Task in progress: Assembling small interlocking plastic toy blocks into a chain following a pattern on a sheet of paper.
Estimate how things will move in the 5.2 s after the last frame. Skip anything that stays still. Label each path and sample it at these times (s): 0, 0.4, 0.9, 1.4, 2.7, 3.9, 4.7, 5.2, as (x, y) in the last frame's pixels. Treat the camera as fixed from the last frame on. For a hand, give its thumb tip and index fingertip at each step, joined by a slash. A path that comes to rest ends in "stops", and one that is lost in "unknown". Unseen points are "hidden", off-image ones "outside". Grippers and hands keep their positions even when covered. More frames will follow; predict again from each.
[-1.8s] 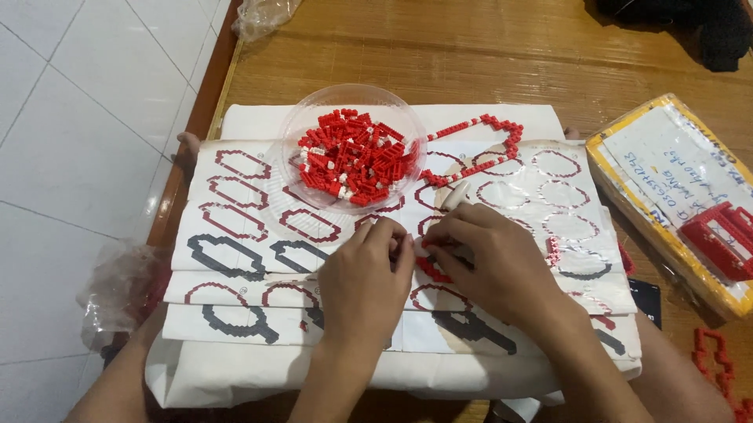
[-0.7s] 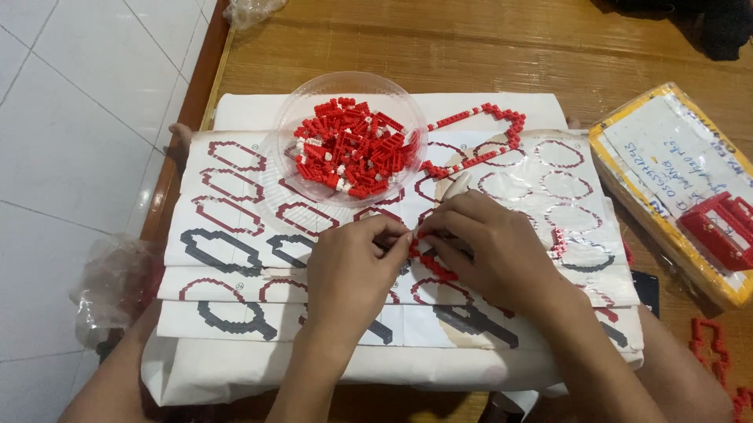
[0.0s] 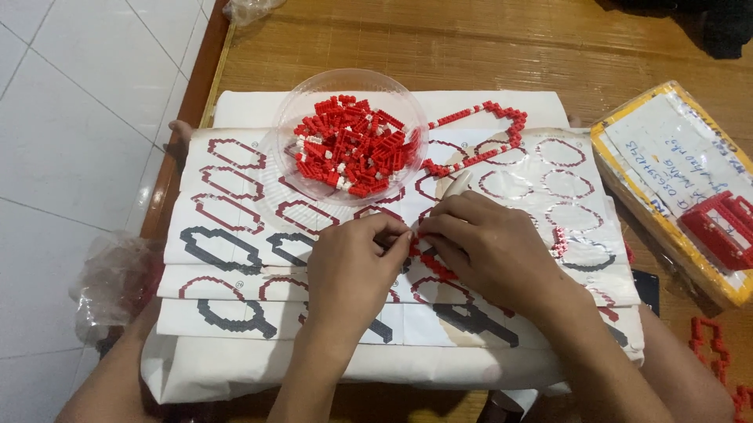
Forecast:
open red and white block chain: (431, 261) (431, 262) (435, 276) (444, 320) (352, 224) (359, 227) stops
small white mallet: (459, 184) (459, 184) (459, 184) (459, 184) (459, 184) (475, 232) (460, 240) (461, 180)
left hand: (409, 235)/(409, 239) (410, 236)/(412, 239) (415, 246)/(413, 240) (420, 254)/(422, 236) (406, 233)/(432, 240) (404, 254)/(440, 187) (391, 255)/(437, 207) (394, 253)/(435, 214)
right hand: (432, 237)/(423, 228) (433, 241)/(422, 235) (438, 249)/(424, 241) (441, 256)/(439, 224) (491, 201)/(504, 181) (508, 245)/(492, 235) (501, 245)/(474, 240) (488, 197)/(476, 186)

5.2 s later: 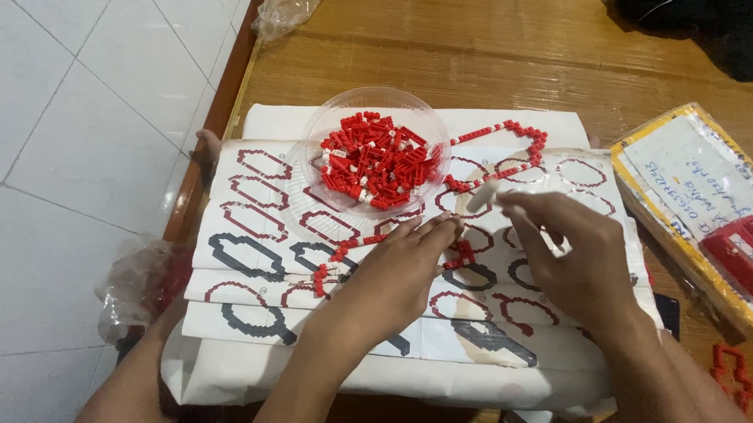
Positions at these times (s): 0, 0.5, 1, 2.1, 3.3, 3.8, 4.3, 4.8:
small white mallet: (486, 196) (471, 200) (473, 198) (463, 186) stops
clear plastic bowl of blocks: (376, 153) (376, 153) (358, 149) (359, 172) stops
clump of joined red blocks: hidden hidden hidden (343, 137) (332, 124) (330, 115) (340, 127) (346, 133)
left hand: (416, 265)/(457, 228) (433, 265)/(481, 243) (344, 157)/(350, 133) (330, 119)/(327, 109) (331, 112)/(332, 110) (320, 99)/(320, 93) (321, 123)/(331, 111) (345, 122)/(353, 130)
right hand: (513, 213)/(500, 203) (500, 215)/(488, 201) (488, 193)/(484, 179) (367, 148)/(340, 138) (346, 129)/(328, 130) (343, 110)/(329, 113) (365, 135)/(338, 116) (372, 133)/(355, 116)

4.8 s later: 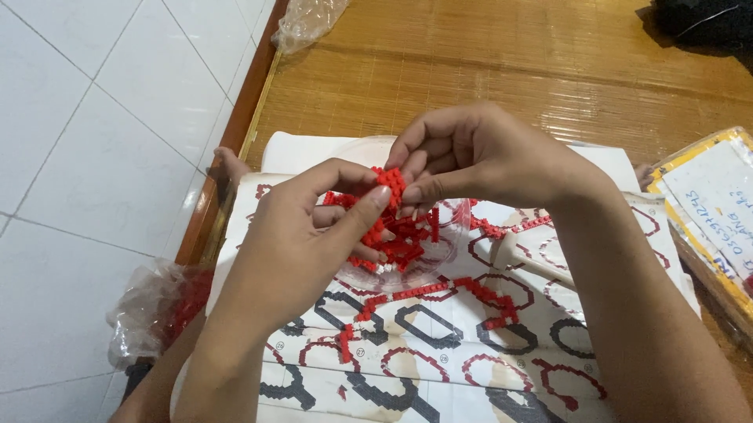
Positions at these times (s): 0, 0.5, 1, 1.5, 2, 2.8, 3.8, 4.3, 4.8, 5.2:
clump of joined red blocks: (384, 197) (382, 203) (386, 206) (387, 206) (388, 208) (382, 188) (397, 184) (405, 208) (404, 210) (384, 199)
left hand: (385, 192)/(390, 193) (380, 192)/(392, 201) (379, 192)/(393, 201) (379, 193)/(397, 203) (382, 197)/(394, 206) (374, 181)/(382, 178) (389, 186)/(384, 182) (416, 222)/(419, 204) (400, 220)/(407, 206) (389, 209)/(387, 192)
right hand: (412, 196)/(393, 176) (414, 210)/(395, 185) (417, 212)/(403, 186) (420, 212)/(397, 179) (422, 215)/(393, 181) (391, 188)/(394, 172) (408, 191)/(403, 182) (424, 212)/(418, 189) (411, 219)/(412, 200) (404, 210)/(400, 191)

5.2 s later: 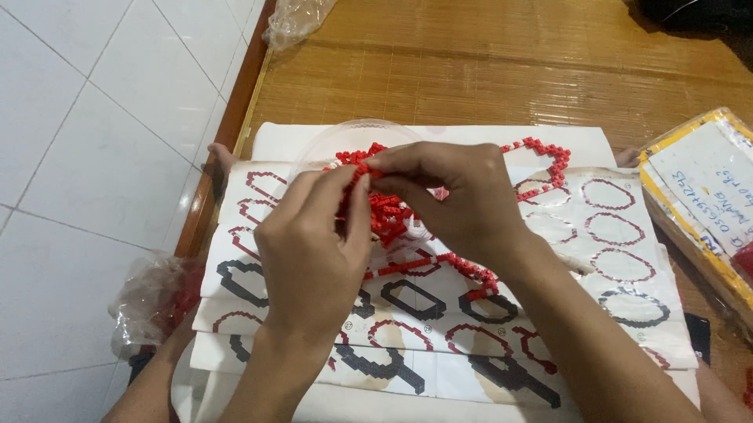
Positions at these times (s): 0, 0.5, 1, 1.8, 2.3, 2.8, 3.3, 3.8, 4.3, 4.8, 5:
open red and white block chain: (406, 266) (406, 266) (364, 288) (444, 366) stops
clump of joined red blocks: (359, 173) (364, 184) (365, 200) stops
small red block: (375, 173) (476, 135) (502, 286) (500, 303) (492, 300) (491, 301) (483, 295) stops
left hand: (362, 180)/(360, 165) (370, 184)/(355, 169) (453, 298)/(488, 282) (455, 290)/(466, 278) (462, 285)/(470, 268) (465, 284)/(472, 270) stops
right hand: (379, 184)/(373, 165) (463, 162)/(467, 118) (524, 305)/(511, 298) (515, 319)/(504, 303) (507, 309)/(497, 292) (498, 310)/(496, 295) (496, 297)/(489, 286) stops

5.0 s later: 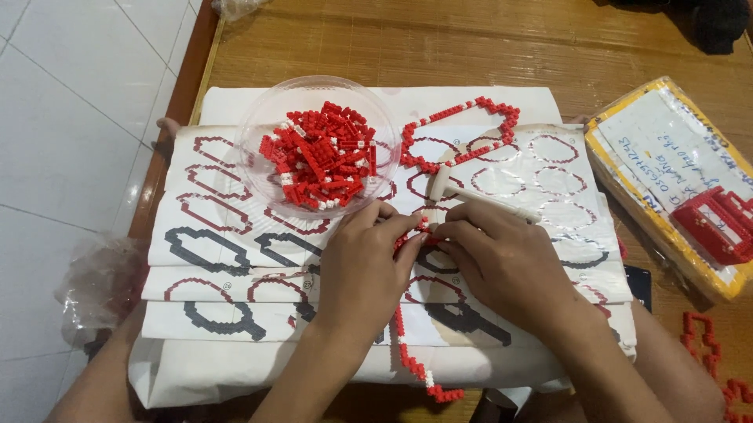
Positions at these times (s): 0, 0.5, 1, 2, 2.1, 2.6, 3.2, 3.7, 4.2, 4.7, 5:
open red and white block chain: (400, 318) (401, 320) (408, 319) (396, 324) (396, 324) (397, 324) (392, 328) (403, 235) (475, 242) (444, 220) (414, 211)
small white mallet: (447, 186) (447, 186) (447, 186) (448, 221) (451, 225) (452, 225) (443, 205) (429, 209) (515, 184) (497, 198) (497, 198)
left hand: (418, 236)/(423, 214) (415, 236)/(422, 215) (405, 235)/(420, 218) (418, 239)/(418, 215) (417, 238)/(417, 216) (414, 240)/(419, 219) (395, 256)/(392, 256) (393, 251)/(388, 245) (440, 229)/(462, 224) (418, 244)/(438, 244) (429, 260)/(434, 265)
right hand: (446, 239)/(439, 233) (452, 236)/(444, 235) (449, 241)/(445, 244) (479, 230)/(457, 216) (487, 238)/(461, 226) (486, 236)/(464, 226) (468, 217)/(454, 208) (463, 225)/(439, 216) (532, 211)/(533, 185) (460, 276)/(466, 260) (459, 276)/(461, 258)

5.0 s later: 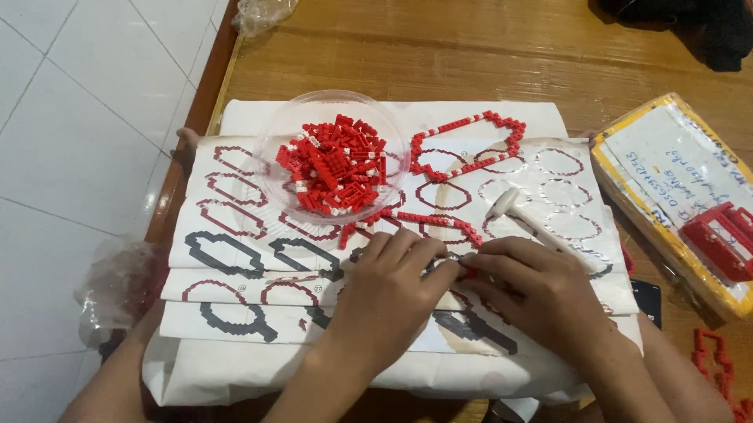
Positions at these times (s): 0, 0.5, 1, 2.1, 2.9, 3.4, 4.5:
clear plastic bowl of blocks: (333, 159) (333, 155) (370, 157) stops
left hand: (439, 266)/(443, 271) (373, 215)/(366, 192) (384, 214)/(395, 209) (437, 272)/(449, 277) (349, 181)/(356, 179) (342, 163)/(334, 138) (340, 175)/(351, 184)
right hand: (467, 282)/(469, 265) (466, 283)/(469, 265) (464, 284)/(468, 269) (474, 286)/(470, 263) (458, 220)/(452, 203) (419, 151)/(392, 152) (425, 160)/(425, 155)

